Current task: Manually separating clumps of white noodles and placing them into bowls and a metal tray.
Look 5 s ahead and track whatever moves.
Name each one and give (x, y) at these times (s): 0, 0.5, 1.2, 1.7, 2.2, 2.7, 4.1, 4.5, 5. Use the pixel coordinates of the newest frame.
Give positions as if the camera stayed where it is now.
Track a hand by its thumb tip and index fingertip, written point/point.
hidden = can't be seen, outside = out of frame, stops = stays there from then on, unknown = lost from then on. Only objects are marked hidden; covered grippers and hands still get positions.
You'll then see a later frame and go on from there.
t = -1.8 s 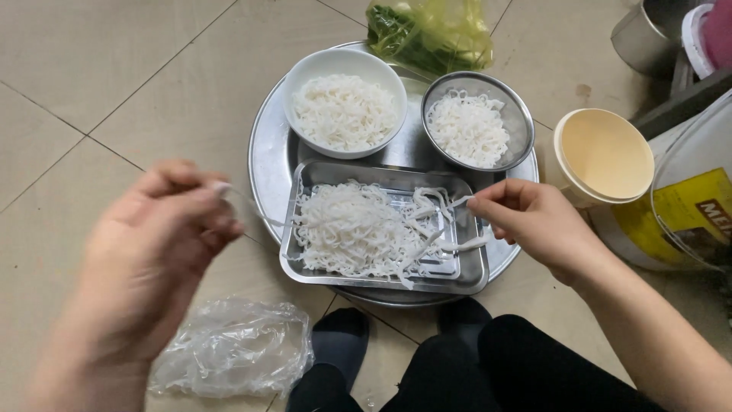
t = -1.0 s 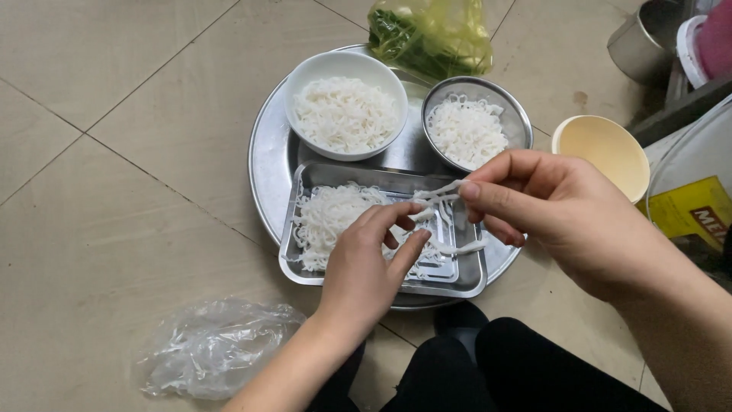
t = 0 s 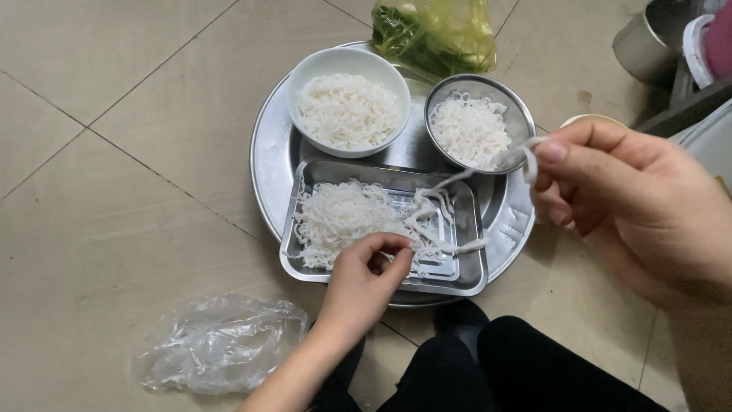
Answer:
thin white noodle strand: (486, 167) (445, 205) (385, 242) (403, 248) (411, 246) (408, 234) (397, 255) (388, 226) (394, 232)
left hand: (408, 253)/(415, 249) (367, 242)/(372, 238) (371, 239)/(379, 223) (340, 223)/(347, 211) (413, 259)/(413, 258) (383, 246)/(386, 250) (388, 257)/(385, 265) (336, 209)/(338, 209) (348, 258)/(377, 242)
right hand: (548, 155)/(541, 165) (476, 208)/(472, 192) (390, 250)/(391, 247) (426, 238)/(418, 250) (416, 247)/(414, 246) (433, 237)/(437, 240) (406, 250)/(407, 255) (435, 248)/(436, 244) (409, 233)/(416, 229)

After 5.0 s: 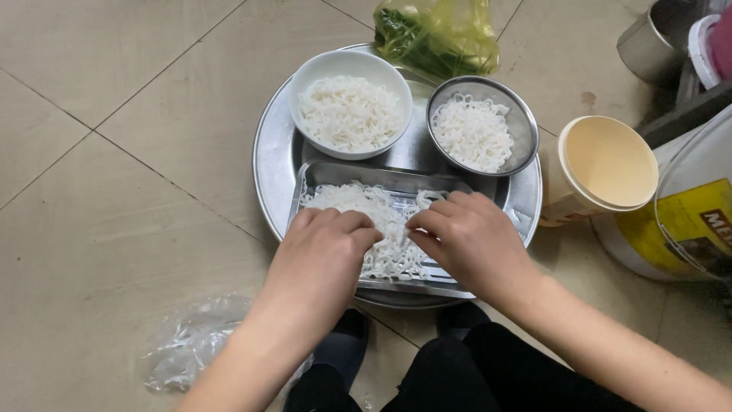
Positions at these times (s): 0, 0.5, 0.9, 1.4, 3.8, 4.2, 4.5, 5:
thick white noodle clump: (431, 207) (431, 207) (434, 232) (483, 205) hidden (585, 135) (541, 207) (524, 218)
long white noodle strand: hidden hidden hidden hidden (565, 155) (598, 110) (594, 102) (569, 140)
left hand: (348, 260)/(378, 244) (360, 229)/(342, 223) (347, 241)/(363, 228) (454, 249)/(464, 249) unknown
right hand: (409, 236)/(416, 232) (417, 208)/(411, 202) (464, 254)/(468, 248) (518, 190)/(507, 204) (575, 148)/(558, 151) (618, 92)/(603, 94) (609, 84)/(594, 88) (583, 127)/(568, 134)

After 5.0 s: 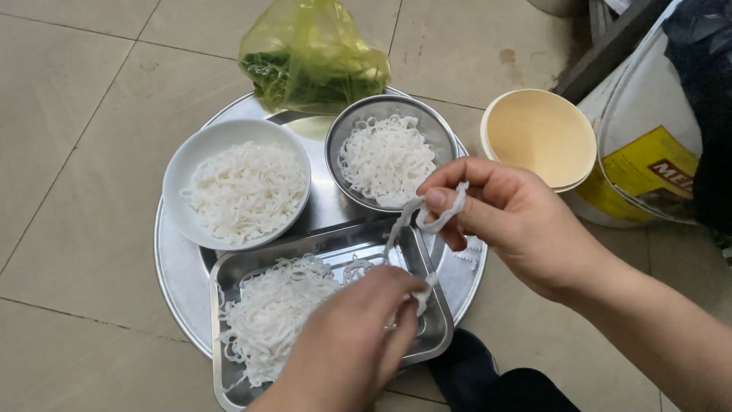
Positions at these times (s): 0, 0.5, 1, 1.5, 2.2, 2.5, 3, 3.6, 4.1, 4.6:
thick white noodle clump: (423, 295) (385, 298) hidden hidden (362, 300) stops
long white noodle strand: (426, 215) (368, 254) (317, 331) (332, 340) (298, 247) (317, 280) (322, 322) (250, 332) (209, 340) (246, 296)
left hand: (413, 309)/(416, 291) (349, 298)/(373, 295) (302, 333)/(320, 331) (322, 358)/(333, 373) (20, 351)/(32, 346) outside/(6, 339) (331, 345)/(300, 317) (131, 359)/(108, 349) (130, 390)/(129, 361) (223, 326)/(235, 308)
right hand: (433, 199)/(424, 204) (374, 235)/(358, 222) (342, 303)/(329, 316) (339, 336)/(339, 334) (494, 212)/(490, 219) (507, 196)/(505, 200) (354, 330)/(354, 328) (471, 239)/(470, 250) (435, 293)/(414, 273) (324, 325)/(347, 321)

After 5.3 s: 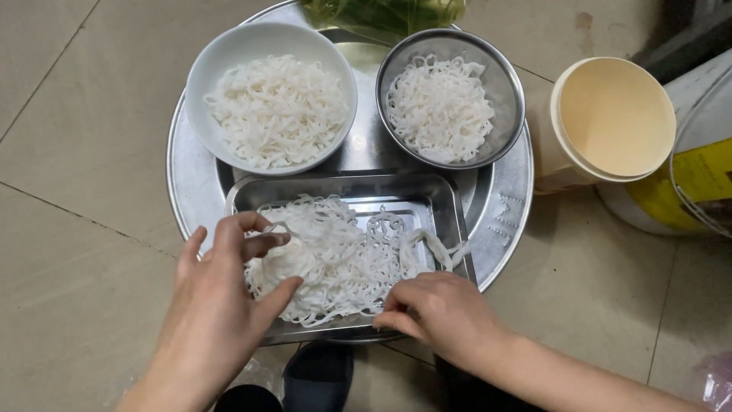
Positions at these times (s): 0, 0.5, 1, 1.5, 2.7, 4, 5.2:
thick white noodle clump: (432, 251) (432, 251) (432, 251) (414, 255) (276, 301) (249, 333) (62, 257)
left hand: (301, 281)/(270, 228) (276, 283)/(246, 258) (289, 292)/(236, 208) (306, 290)/(275, 223) (346, 263)/(353, 264) (392, 292)/(397, 284) outside
right hand: (377, 321)/(393, 312) (400, 299)/(403, 285) (407, 309)/(404, 275) (430, 249)/(439, 233) (448, 245)/(445, 238) (430, 274)/(442, 266) (462, 272)/(462, 271)

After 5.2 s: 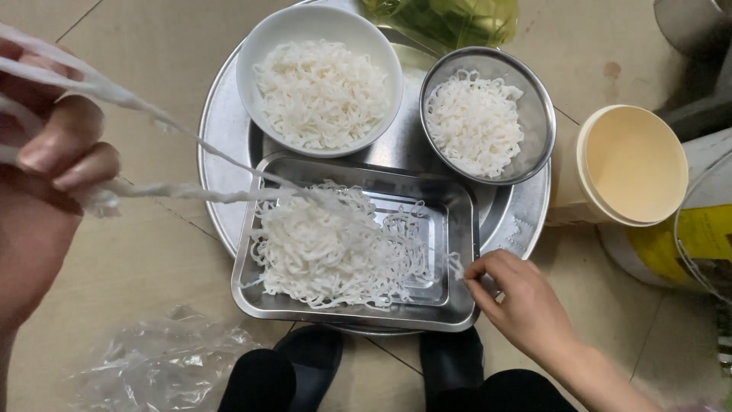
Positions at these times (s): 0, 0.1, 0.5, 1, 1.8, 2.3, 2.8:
thick white noodle clump: (126, 189) (131, 197) (312, 261) (339, 276) (233, 209) (211, 248) (178, 303)
left hand: outside/(12, 58) (43, 88)/(61, 81) (382, 265)/(378, 273) (397, 284)/(394, 290) (290, 185)/(309, 195) unknown
right hand: (470, 284)/(470, 283) (469, 283)/(460, 279) (415, 282)/(415, 256) (406, 285)/(408, 273) (474, 280)/(476, 277) (461, 299)/(465, 292) (325, 264)/(326, 200)

